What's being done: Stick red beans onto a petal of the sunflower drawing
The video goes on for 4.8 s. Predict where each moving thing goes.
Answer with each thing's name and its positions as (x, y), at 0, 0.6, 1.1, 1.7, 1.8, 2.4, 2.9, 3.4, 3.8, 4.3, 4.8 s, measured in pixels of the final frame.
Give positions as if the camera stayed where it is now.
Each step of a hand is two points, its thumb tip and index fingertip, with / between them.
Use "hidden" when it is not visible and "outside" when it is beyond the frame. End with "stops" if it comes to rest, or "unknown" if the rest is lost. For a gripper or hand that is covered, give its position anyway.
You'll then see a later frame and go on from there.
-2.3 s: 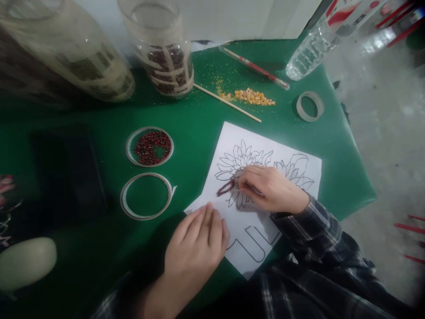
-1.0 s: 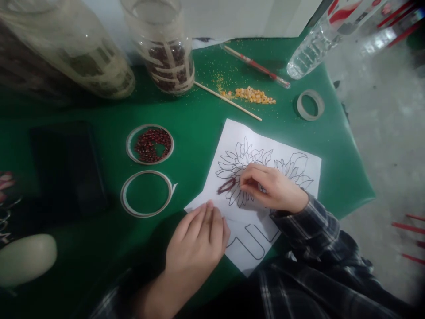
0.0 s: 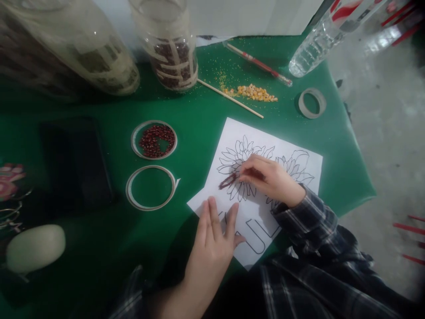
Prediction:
small white tape backing strip: hidden hidden (235, 180) (329, 222) (333, 247) hidden hidden hidden hidden hidden hidden
left hand: (241, 234)/(239, 203) (242, 236)/(238, 203) (241, 237)/(237, 203) (239, 229)/(233, 196) (239, 228)/(234, 194) (230, 213)/(217, 184) (226, 205)/(214, 178) stops
right hand: (239, 180)/(239, 175) (235, 180)/(235, 179) (241, 178)/(243, 178) (336, 221)/(336, 221) (343, 243)/(337, 240) (339, 286)/(320, 265) (236, 190)/(234, 191) stops

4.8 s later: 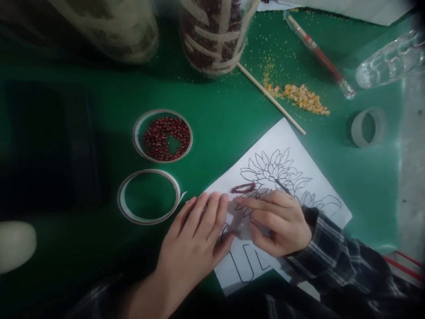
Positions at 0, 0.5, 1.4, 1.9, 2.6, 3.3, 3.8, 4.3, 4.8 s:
right hand: (252, 222)/(248, 222) (254, 221)/(248, 222) (257, 220)/(245, 220) (256, 222)/(243, 220) (263, 222)/(248, 219) (259, 223)/(246, 223) (259, 222)/(247, 223) (261, 215)/(252, 220) (258, 214)/(251, 217)

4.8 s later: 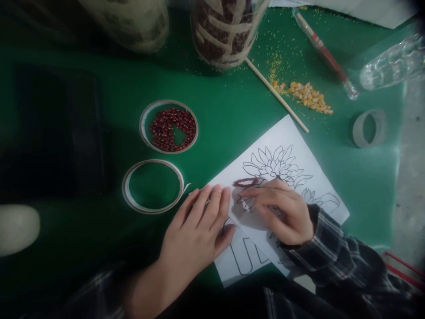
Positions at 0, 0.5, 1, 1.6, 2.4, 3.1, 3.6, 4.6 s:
right hand: (260, 207)/(254, 210) (258, 206)/(253, 208) (258, 208)/(251, 208) (240, 196)/(249, 195) (242, 197)/(250, 201) (246, 194)/(252, 198) (244, 195)/(252, 196) (239, 194)/(252, 200)

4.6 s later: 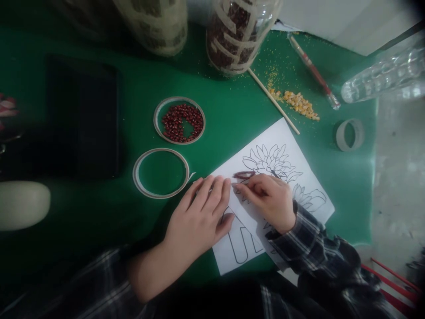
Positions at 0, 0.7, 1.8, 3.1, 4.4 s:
left hand: (231, 211)/(231, 181) (230, 211)/(230, 182) (230, 212)/(240, 187) (230, 212)/(236, 185) (233, 206)/(240, 179)
right hand: (238, 186)/(250, 191) (237, 184)/(253, 190) (261, 179)/(262, 173) (271, 185)/(270, 173) (293, 187)/(291, 183)

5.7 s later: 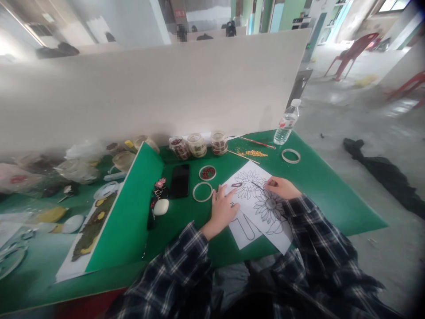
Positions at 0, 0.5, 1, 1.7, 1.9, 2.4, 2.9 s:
sunflower drawing sheet: (260, 199) (260, 199) (259, 205) (255, 204) (255, 204) (251, 205) (250, 204)
left hand: (236, 204)/(236, 190) (233, 204)/(229, 183) (227, 200)/(229, 182) (225, 198)/(226, 184) (225, 198)/(226, 184) (227, 199)/(228, 185) (227, 199)/(229, 185)
right hand: (265, 187)/(268, 187) (275, 179)/(278, 180) (275, 182)/(276, 184) (271, 183)/(275, 187) (270, 184)/(274, 187) stops

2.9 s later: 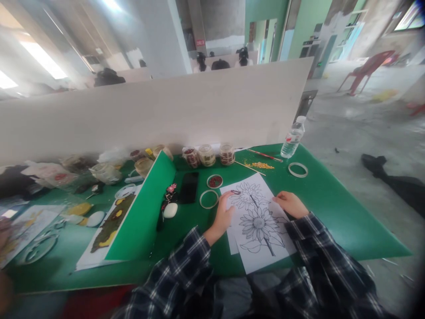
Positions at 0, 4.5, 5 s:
thin roll of tape: (298, 169) (281, 175) (281, 177)
left hand: (231, 208)/(234, 194) (219, 146)/(213, 147) unknown
right hand: (273, 198)/(276, 202) (283, 182)/(280, 183) (283, 183)/(281, 184)

